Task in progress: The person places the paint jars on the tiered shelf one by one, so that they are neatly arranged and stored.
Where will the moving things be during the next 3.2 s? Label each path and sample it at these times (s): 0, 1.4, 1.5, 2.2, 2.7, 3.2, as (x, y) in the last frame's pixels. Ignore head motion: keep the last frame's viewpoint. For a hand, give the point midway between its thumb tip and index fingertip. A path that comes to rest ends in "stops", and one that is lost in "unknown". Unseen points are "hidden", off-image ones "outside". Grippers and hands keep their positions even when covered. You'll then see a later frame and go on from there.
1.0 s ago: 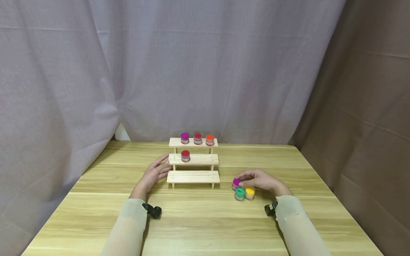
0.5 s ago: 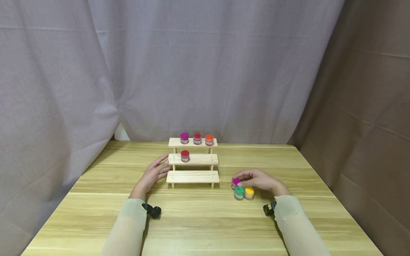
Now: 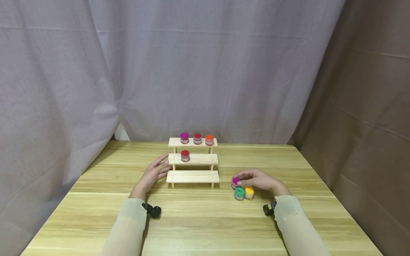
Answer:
magenta paint jar: (236, 182) (235, 178) (234, 178) (232, 171) (226, 164) (218, 162)
right hand: (242, 180) (241, 177) (241, 176) (238, 169) (233, 162) (224, 159)

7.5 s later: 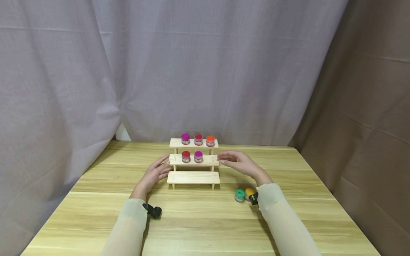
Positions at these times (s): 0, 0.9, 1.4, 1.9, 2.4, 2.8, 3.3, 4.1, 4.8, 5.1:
green paint jar: (240, 195) (240, 195) (240, 195) (240, 195) (240, 195) (240, 194) (239, 191) (239, 190) (239, 186) (237, 181)
right hand: (227, 158) (242, 173) (245, 186) (245, 192) (244, 195) (244, 194) (245, 190) (245, 186) (245, 181) (243, 177)

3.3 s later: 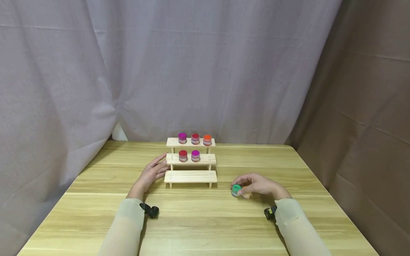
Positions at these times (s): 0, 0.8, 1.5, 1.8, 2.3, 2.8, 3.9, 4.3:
green paint jar: (236, 190) (236, 188) (236, 184) (234, 180) (230, 173) (224, 166) (214, 160) (210, 158)
right hand: (242, 189) (242, 185) (242, 180) (240, 176) (236, 169) (231, 163) (219, 156) (216, 154)

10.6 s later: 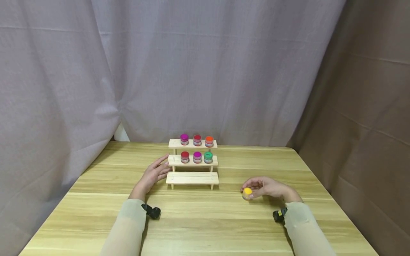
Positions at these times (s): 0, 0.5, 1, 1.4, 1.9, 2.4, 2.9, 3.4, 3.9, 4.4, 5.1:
yellow paint jar: (247, 193) (247, 193) (246, 191) (246, 191) (246, 186) (240, 180) (232, 176) (218, 173) (198, 174) (188, 176) (185, 176)
right hand: (253, 191) (253, 190) (252, 187) (252, 187) (251, 182) (245, 176) (238, 172) (224, 169) (204, 171) (193, 174) (191, 174)

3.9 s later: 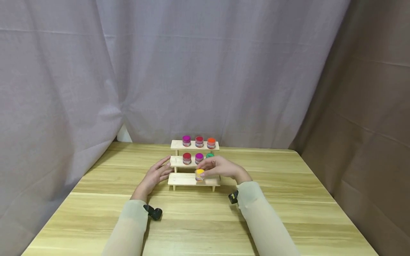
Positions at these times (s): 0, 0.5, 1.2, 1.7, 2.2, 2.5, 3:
yellow paint jar: (200, 175) (190, 177) stops
right hand: (206, 172) (195, 175) stops

